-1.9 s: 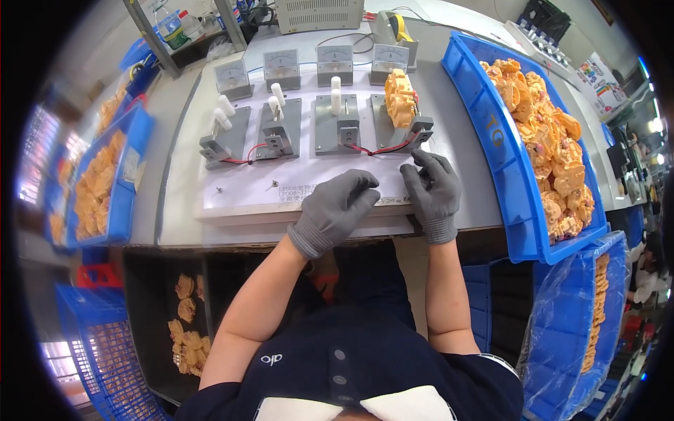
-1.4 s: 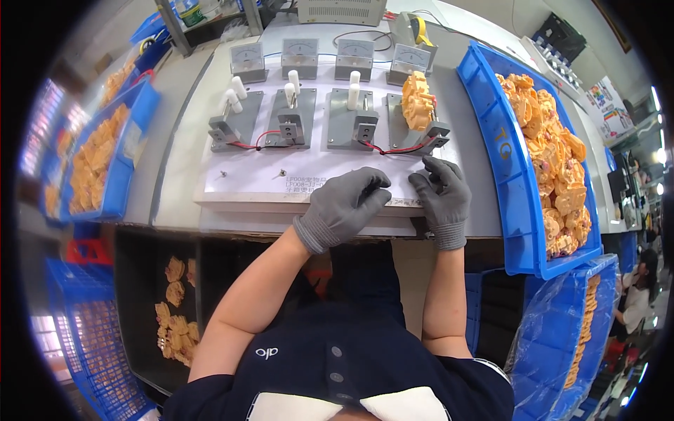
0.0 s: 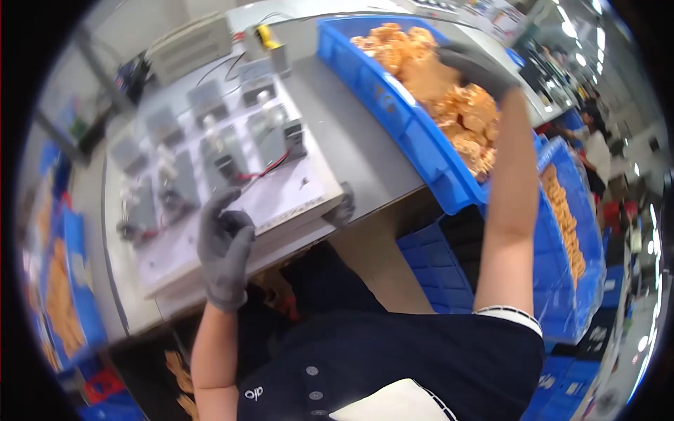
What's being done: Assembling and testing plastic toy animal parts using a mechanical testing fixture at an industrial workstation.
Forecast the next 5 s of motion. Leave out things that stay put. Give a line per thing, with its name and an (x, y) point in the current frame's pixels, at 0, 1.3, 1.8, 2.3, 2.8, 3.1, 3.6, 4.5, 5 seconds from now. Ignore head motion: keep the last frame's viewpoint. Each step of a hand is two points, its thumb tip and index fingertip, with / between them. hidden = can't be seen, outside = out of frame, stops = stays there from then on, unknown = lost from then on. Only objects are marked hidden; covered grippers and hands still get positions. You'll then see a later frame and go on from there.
orange plastic toy gearbox: hidden (189, 415) (160, 382) (57, 281) (268, 84) (268, 82) (273, 112) stops
left hand: (250, 233)/(233, 192) (183, 413)/(187, 418) (164, 378)/(170, 387) (66, 300)/(55, 290) (283, 78)/(259, 60) (297, 91)/(270, 82) (290, 154)/(265, 134) (282, 197)/(276, 192) (283, 197)/(276, 192)
right hand: (435, 58)/(427, 52) (376, 131)/(374, 116) (322, 161)/(322, 117) (292, 151)/(299, 133) (291, 155)/(302, 146) (289, 155)/(300, 145) (303, 179)/(305, 159) (312, 161)/(312, 157) (311, 163)/(311, 158)

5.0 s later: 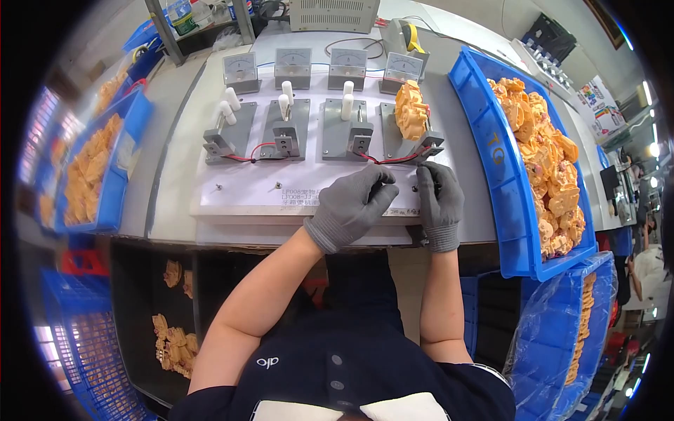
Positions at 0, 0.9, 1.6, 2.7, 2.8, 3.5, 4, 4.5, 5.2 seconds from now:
orange plastic toy gearbox: (411, 109) (411, 109) (411, 109) (420, 105) (418, 105) (101, 168) hidden hidden hidden
orange plastic toy gearbox: (173, 274) (173, 274) (173, 274) (173, 274) (173, 274) (173, 274) (173, 274) (151, 301) (87, 230)
left hand: (393, 190)/(386, 182) (393, 189)/(387, 183) (394, 191)/(387, 175) (439, 191)/(442, 155) (443, 193)/(446, 157) (99, 157)/(107, 142) (115, 235)/(122, 237) (151, 300)/(146, 295) (85, 242)/(85, 231)
right hand: (424, 172)/(423, 167) (416, 175)/(416, 185) (413, 189)/(417, 165) (414, 110)/(421, 71) (414, 112)/(420, 72) (381, 181)/(395, 108) (365, 214)/(374, 221) (415, 218)/(416, 200) (417, 156)/(434, 149)

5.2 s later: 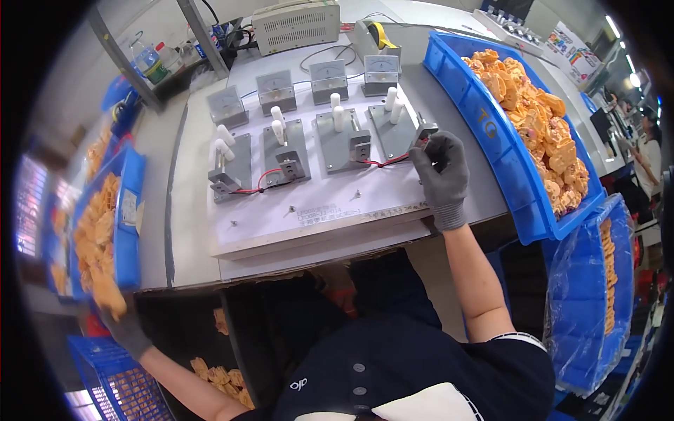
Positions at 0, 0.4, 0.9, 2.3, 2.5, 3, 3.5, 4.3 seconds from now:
orange plastic toy gearbox: (107, 295) (367, 82) (403, 82) (399, 107) stops
left hand: (108, 306)/(106, 295) (371, 72)/(351, 62) (429, 92)/(397, 79) (413, 173)/(404, 164) (412, 173)/(404, 163) (412, 172)/(405, 164) (409, 171)/(402, 165) (406, 171)/(400, 167)
right hand: (413, 150)/(427, 139) (410, 152)/(424, 148) (406, 154)/(419, 145) (424, 165)/(421, 153) (425, 165)/(422, 153) (422, 156)/(429, 132) (424, 165)/(426, 142) (422, 175)/(421, 164)

